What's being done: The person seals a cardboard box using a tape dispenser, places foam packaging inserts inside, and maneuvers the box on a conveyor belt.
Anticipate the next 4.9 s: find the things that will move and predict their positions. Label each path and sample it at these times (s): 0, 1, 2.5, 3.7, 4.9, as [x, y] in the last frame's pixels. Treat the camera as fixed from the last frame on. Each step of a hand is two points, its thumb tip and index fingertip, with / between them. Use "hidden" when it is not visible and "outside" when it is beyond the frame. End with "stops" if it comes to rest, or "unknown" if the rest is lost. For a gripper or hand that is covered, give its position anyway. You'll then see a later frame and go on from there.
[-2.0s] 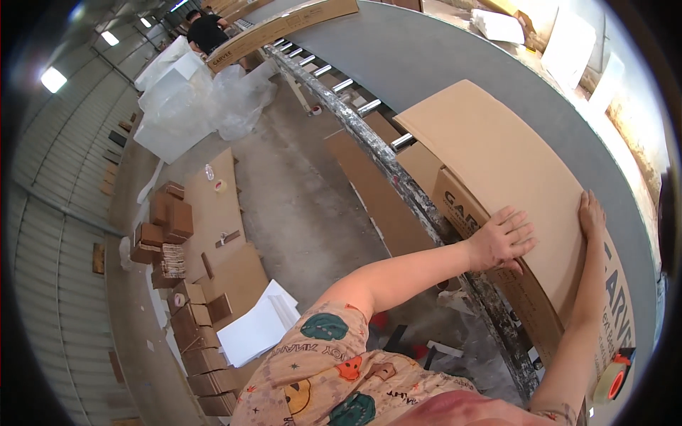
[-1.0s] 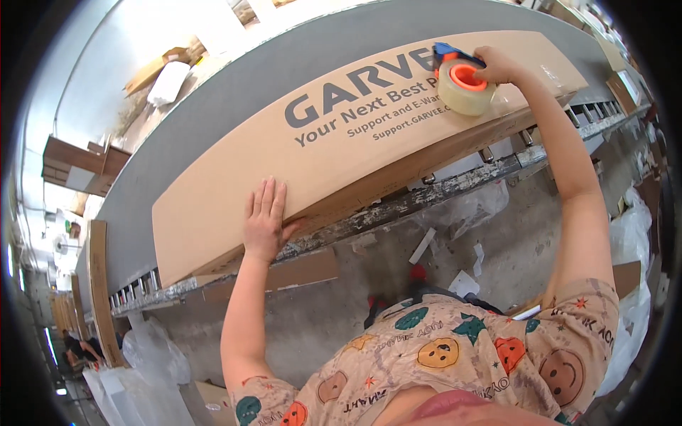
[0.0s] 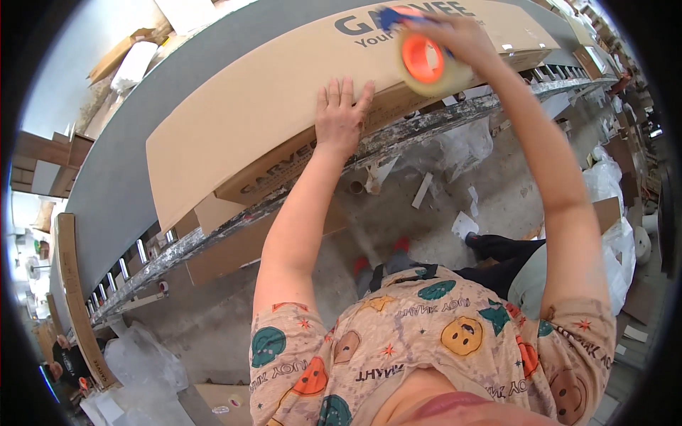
long GARVEE cardboard box: [341, 80] [338, 74] [291, 106] [273, 112] [321, 90]
blue and orange tape dispenser: [426, 55] [419, 149] [318, 214] [329, 190] [209, 182]
left hand: [365, 105]/[371, 83] [354, 113]/[350, 77] [252, 185]/[221, 167] [275, 183]/[304, 178] [189, 193]/[168, 199]
right hand: [417, 27]/[425, 30] [411, 147]/[402, 123] [335, 190]/[331, 160] [377, 183]/[331, 163] [235, 224]/[225, 221]

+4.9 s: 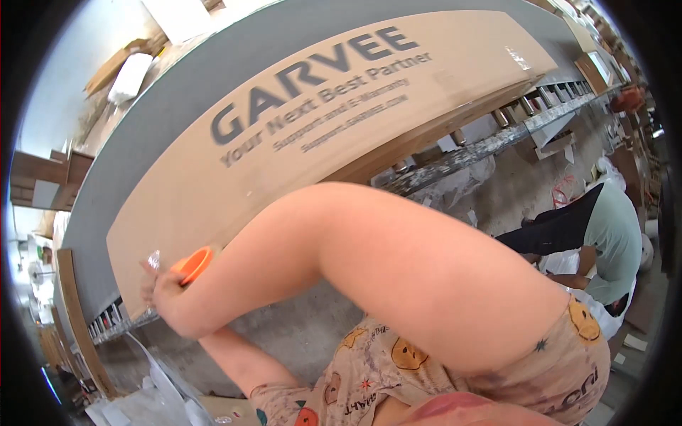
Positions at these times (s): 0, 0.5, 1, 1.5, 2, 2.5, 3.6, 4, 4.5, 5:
long GARVEE cardboard box: [298, 144] [327, 112] [441, 80] [304, 137] [330, 136] [236, 196] [225, 191] [266, 158] [315, 131] [356, 82]
blue and orange tape dispenser: [192, 266] [524, 100] [554, 76] [574, 84] [540, 142] [293, 247] [274, 293] [407, 282] [539, 167] [523, 26]
left hand: [177, 266]/[160, 265] [218, 207]/[198, 213] [507, 88]/[503, 65] [522, 74]/[520, 60] [354, 163]/[321, 132] [275, 205]/[249, 187] [261, 209]/[245, 193] [276, 208]/[234, 178] [404, 113]/[391, 86] [417, 119]/[390, 91]
right hand: [221, 311]/[212, 304] [526, 124]/[514, 99] [557, 91]/[551, 72] [569, 83]/[568, 73] [540, 126]/[511, 106] [291, 212]/[291, 163] [275, 235]/[299, 223] [408, 253]/[394, 221] [526, 141]/[508, 138] [418, 15]/[406, 28]

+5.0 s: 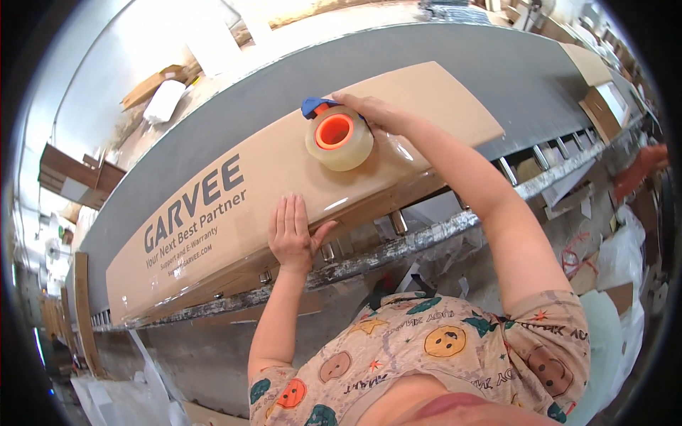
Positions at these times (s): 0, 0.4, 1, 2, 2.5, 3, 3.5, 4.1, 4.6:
long GARVEE cardboard box: [256, 197] [247, 212] [327, 242] [378, 234] [338, 241] [282, 270] [265, 276] [261, 266] [257, 267]
blue and orange tape dispenser: [337, 134] [451, 241] [451, 241] [451, 241] [451, 241] [451, 241] [378, 268] [451, 313] [442, 276]
left hand: [331, 221]/[298, 197] [306, 211]/[274, 209] [294, 278]/[277, 299] [402, 264]/[389, 247] [394, 264]/[379, 249] [393, 239]/[353, 238] [379, 238]/[338, 238] [367, 243]/[334, 250] [358, 252]/[321, 223]
right hand: [335, 100]/[339, 110] [364, 81]/[363, 80] [398, 140]/[391, 130] [405, 195]/[387, 192] [443, 246]/[427, 249] [345, 216]/[353, 209] [309, 193]/[314, 181] [316, 241]/[299, 202] [391, 239]/[373, 220]

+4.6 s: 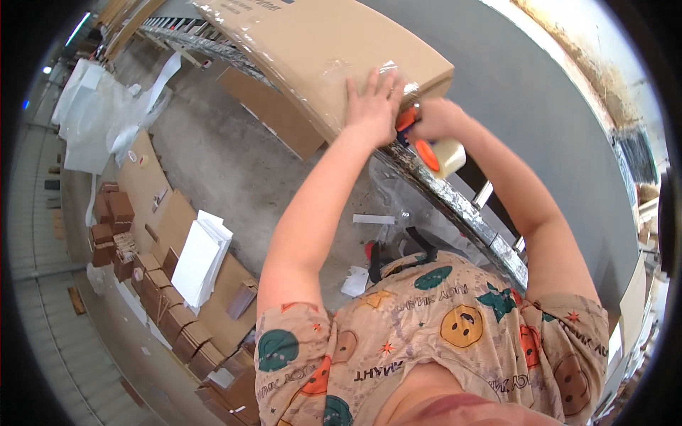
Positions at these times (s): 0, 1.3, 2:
long GARVEE cardboard box: [325, 48] [292, 39] [304, 38]
blue and orange tape dispenser: [430, 147] [413, 70] [282, 106]
left hand: [389, 123]/[394, 74] [412, 68]/[409, 61] [347, 136]/[364, 116]
right hand: [416, 143]/[421, 125] [457, 95]/[443, 98] [319, 128]/[322, 124]

